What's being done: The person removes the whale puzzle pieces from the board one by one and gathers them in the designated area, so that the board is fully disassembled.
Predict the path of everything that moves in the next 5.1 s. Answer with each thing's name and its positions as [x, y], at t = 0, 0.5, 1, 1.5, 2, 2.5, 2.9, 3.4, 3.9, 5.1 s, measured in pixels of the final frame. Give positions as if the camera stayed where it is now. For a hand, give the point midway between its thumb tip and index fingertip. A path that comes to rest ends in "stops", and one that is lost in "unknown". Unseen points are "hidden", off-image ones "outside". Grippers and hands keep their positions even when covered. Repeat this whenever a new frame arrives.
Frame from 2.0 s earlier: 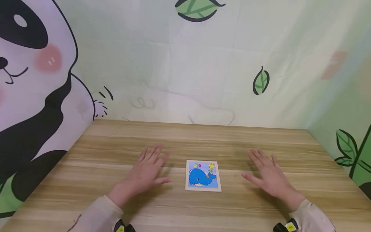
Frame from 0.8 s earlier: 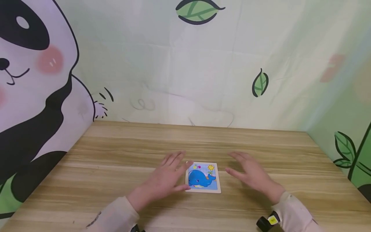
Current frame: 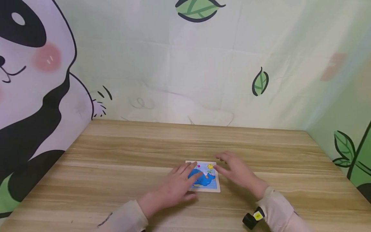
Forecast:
left hand: [198, 179] [201, 186] stops
right hand: [210, 158] [204, 160] [200, 161] [195, 161] [192, 161] [190, 162] [190, 162] [190, 162] [190, 163] [191, 159]

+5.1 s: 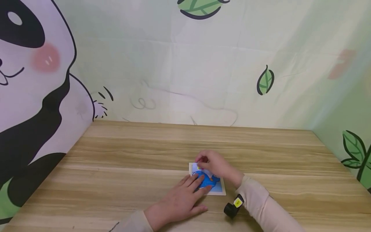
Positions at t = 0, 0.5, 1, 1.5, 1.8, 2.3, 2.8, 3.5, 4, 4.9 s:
light blue corner puzzle piece with whale head: [196, 167] [198, 166] [203, 162] [213, 161] [219, 162] [227, 166] [232, 168] [233, 170] stops
right hand: [194, 160] [196, 158] [201, 155] [209, 155] [215, 156] [222, 158] [226, 160] stops

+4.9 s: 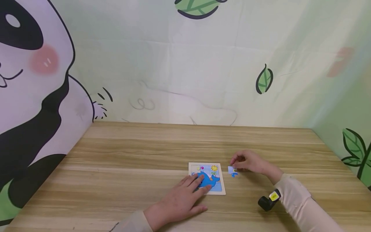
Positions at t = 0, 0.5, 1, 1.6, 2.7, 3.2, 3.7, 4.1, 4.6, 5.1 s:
right hand: [226, 161] [227, 157] [229, 153] [224, 152] [210, 156] [205, 159] [202, 161] [199, 162] [196, 162] [196, 164]

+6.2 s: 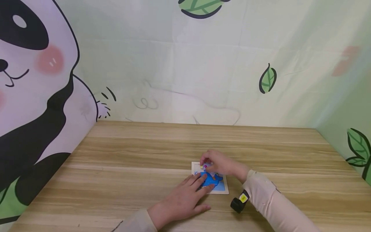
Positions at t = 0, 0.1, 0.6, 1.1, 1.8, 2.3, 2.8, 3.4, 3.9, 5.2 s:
light blue puzzle piece with pink dot: [207, 167] [207, 167] [207, 167] [209, 167] [209, 167] [210, 165] [214, 163] [220, 163] [227, 163] [244, 169]
right hand: [200, 164] [200, 163] [200, 161] [202, 159] [202, 160] [203, 158] [207, 155] [213, 155] [219, 156] [234, 160]

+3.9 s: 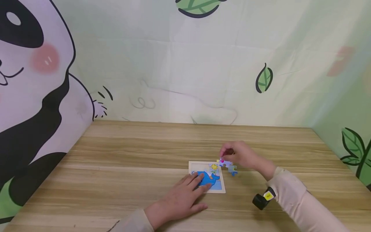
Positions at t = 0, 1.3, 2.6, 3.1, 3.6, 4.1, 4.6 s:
light blue puzzle piece with pink dot: [224, 162] [241, 168] [245, 169] [244, 171] [243, 171] [246, 170] [246, 170]
right hand: [216, 155] [231, 160] [234, 161] [232, 162] [232, 162] [231, 158] [227, 156]

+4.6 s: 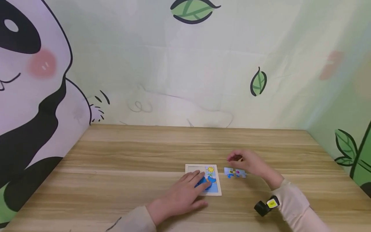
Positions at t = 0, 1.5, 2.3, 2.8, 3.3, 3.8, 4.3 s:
right hand: [223, 158] [204, 164] [204, 164] [205, 164] [205, 162] stops

